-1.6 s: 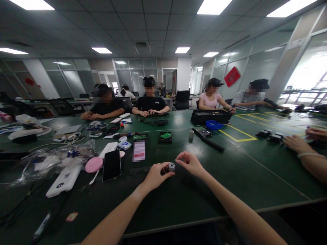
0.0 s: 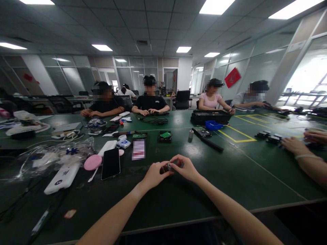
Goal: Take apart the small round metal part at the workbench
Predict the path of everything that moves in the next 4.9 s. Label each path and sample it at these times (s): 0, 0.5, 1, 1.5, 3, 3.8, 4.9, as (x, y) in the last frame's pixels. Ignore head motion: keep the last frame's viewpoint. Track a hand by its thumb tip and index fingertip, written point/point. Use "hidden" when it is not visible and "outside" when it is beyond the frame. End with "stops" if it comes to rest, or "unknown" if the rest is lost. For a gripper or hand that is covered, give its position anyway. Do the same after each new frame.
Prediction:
right hand: (171, 165)/(171, 163) (171, 164)/(173, 161) (171, 164)/(172, 163) (178, 167)/(179, 165) (173, 163)/(170, 163) (172, 163)/(171, 163) (181, 167)/(179, 166)

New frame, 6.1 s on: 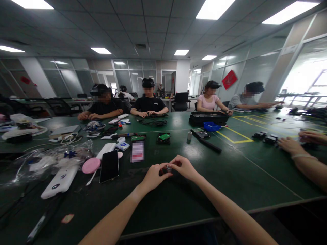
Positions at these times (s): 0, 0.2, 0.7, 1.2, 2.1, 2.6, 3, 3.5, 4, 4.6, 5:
right hand: (169, 165)/(170, 165) (169, 165)/(171, 166) (170, 164)/(170, 165) (170, 164)/(170, 165) (170, 166)/(170, 164) (170, 165)/(169, 165) (180, 170)/(178, 168) (175, 161)/(173, 160) (171, 164)/(169, 164) (170, 164)/(171, 165) (178, 171)/(178, 171)

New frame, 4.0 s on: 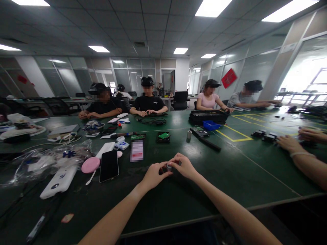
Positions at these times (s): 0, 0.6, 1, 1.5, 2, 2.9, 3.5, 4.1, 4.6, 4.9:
right hand: (171, 163)/(168, 163) (170, 163)/(171, 164) (177, 170)/(177, 170) (174, 160)/(174, 161) (168, 165)/(171, 165) (179, 163)/(179, 164) (180, 167)/(179, 165) (170, 163)/(169, 164) (168, 164)/(169, 166) (169, 162)/(170, 164)

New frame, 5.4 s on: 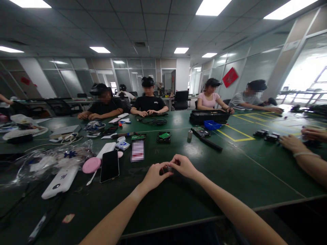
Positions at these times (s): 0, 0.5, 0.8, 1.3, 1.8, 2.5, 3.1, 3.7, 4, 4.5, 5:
right hand: (169, 164)/(172, 166) (184, 174)/(183, 172) (186, 176)/(182, 170) (172, 163)/(169, 163) (172, 163)/(169, 162) (175, 160)/(173, 159) (181, 169)/(180, 169) (171, 163)/(170, 163) (170, 164)/(170, 164) (171, 164)/(171, 164) (173, 161)/(175, 161)

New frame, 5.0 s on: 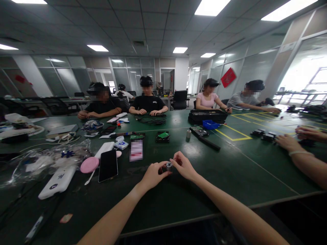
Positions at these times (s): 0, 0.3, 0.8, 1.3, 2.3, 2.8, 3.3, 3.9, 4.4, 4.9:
left hand: (171, 173)/(171, 163) (171, 173)/(170, 164) (171, 173)/(170, 164) (171, 173)/(170, 163) (172, 174)/(172, 164) (172, 173)/(171, 163) (171, 173)/(171, 164) (171, 173)/(170, 164) (171, 173)/(170, 164) (170, 171)/(169, 157)
right hand: (171, 160)/(174, 161) (172, 161)/(174, 161) (171, 164)/(167, 162) (170, 164)/(168, 164) (175, 159)/(173, 160) (177, 169)/(176, 168) (176, 165)/(174, 164) (172, 162)/(169, 161) (172, 162)/(167, 160) (175, 161)/(170, 157)

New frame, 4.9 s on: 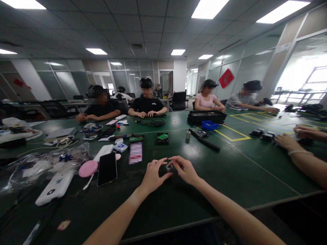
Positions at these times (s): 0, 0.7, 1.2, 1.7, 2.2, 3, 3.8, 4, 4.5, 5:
left hand: (170, 173)/(168, 159) (170, 165)/(169, 163) (161, 168)/(161, 165) (164, 162)/(163, 158) (168, 165)/(169, 161) (160, 167)/(163, 173) (157, 166)/(162, 173) (157, 167)/(162, 173) (172, 173)/(168, 164) (171, 175)/(170, 163)
right hand: (174, 163)/(170, 159) (169, 178)/(166, 166) (169, 177)/(166, 167) (168, 177)/(166, 167) (169, 177)/(166, 167) (169, 165)/(168, 159) (180, 174)/(178, 169) (177, 169)/(176, 168) (170, 166)/(168, 165) (172, 163)/(169, 163)

